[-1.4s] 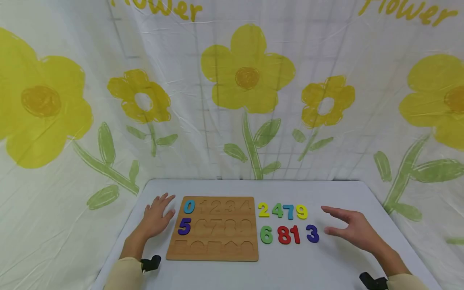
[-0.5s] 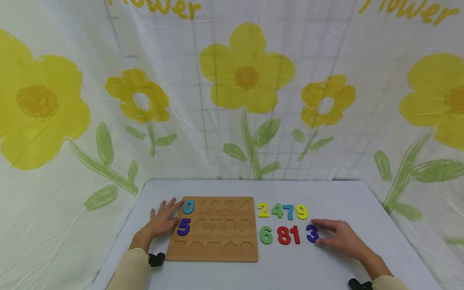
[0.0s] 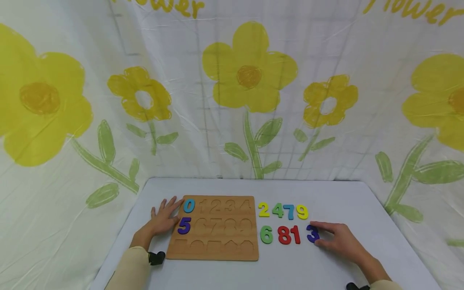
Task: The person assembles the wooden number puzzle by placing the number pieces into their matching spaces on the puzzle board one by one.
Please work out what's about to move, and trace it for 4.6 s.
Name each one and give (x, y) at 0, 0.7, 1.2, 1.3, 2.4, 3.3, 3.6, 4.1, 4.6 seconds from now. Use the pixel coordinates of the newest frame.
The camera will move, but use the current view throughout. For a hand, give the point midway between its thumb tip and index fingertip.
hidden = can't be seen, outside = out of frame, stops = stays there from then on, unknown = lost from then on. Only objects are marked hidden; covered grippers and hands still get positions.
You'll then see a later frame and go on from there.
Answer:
purple number 3 piece: (313, 234) (310, 223) (294, 211) (291, 207) (242, 194) (231, 204) stops
right hand: (309, 235) (307, 222) (292, 210) (289, 208) (238, 194) (226, 203) stops

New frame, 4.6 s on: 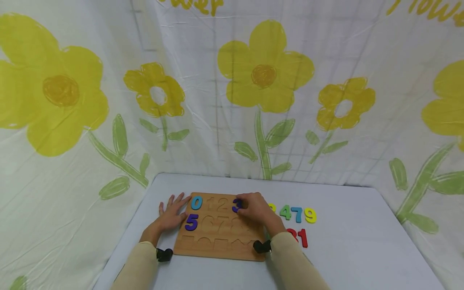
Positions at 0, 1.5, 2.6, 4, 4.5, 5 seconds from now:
red number 1 piece: (303, 238) (303, 238) (303, 238) (295, 223) (270, 205) (246, 194)
right hand: (233, 205) (297, 230) (300, 239) (292, 222) (267, 204) (243, 195)

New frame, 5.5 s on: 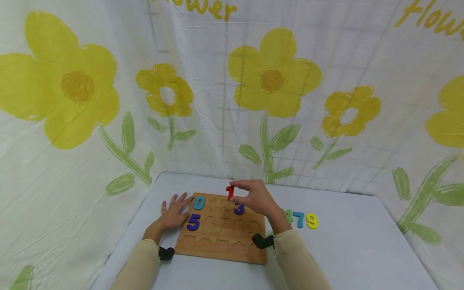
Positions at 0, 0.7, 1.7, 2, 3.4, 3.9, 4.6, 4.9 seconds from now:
red number 1 piece: (231, 193) (216, 201) (212, 205) stops
right hand: (227, 193) (211, 200) (207, 204) (209, 203) (290, 237) stops

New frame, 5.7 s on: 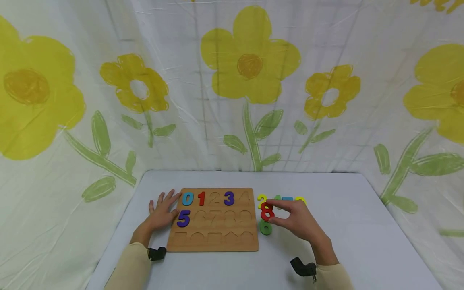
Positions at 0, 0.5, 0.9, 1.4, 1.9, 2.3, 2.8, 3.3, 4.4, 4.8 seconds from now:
red number 8 piece: (267, 212) (248, 210) (237, 214) (230, 217) stops
right hand: (264, 212) (245, 211) (232, 214) (226, 218) (224, 219) (225, 218) (240, 218) (256, 223) (263, 227) (263, 225)

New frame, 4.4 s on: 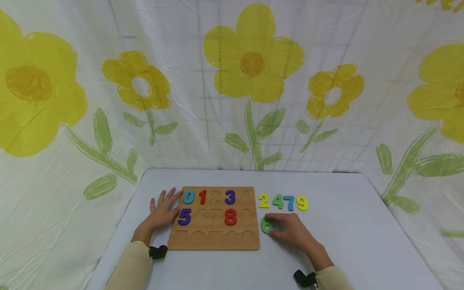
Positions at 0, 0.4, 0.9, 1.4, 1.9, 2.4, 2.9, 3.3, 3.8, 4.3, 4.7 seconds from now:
green number 6 piece: (267, 225) (267, 224) (251, 210) (224, 208) (204, 212) (199, 217) stops
right hand: (264, 226) (264, 224) (249, 210) (221, 207) (201, 213) (195, 217) (196, 218) (202, 216) (235, 210) (274, 205) (300, 206)

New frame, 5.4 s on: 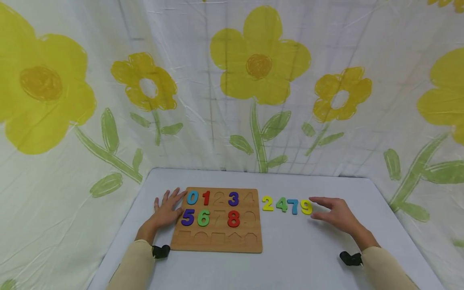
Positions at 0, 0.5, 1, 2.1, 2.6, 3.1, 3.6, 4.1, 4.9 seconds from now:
yellow number 9 piece: (306, 207) (306, 207) (307, 207) (270, 214) (256, 217) (250, 219) stops
right hand: (307, 208) (304, 207) (304, 207) (266, 217) (252, 218) (245, 220) (245, 220) (258, 215) (293, 208)

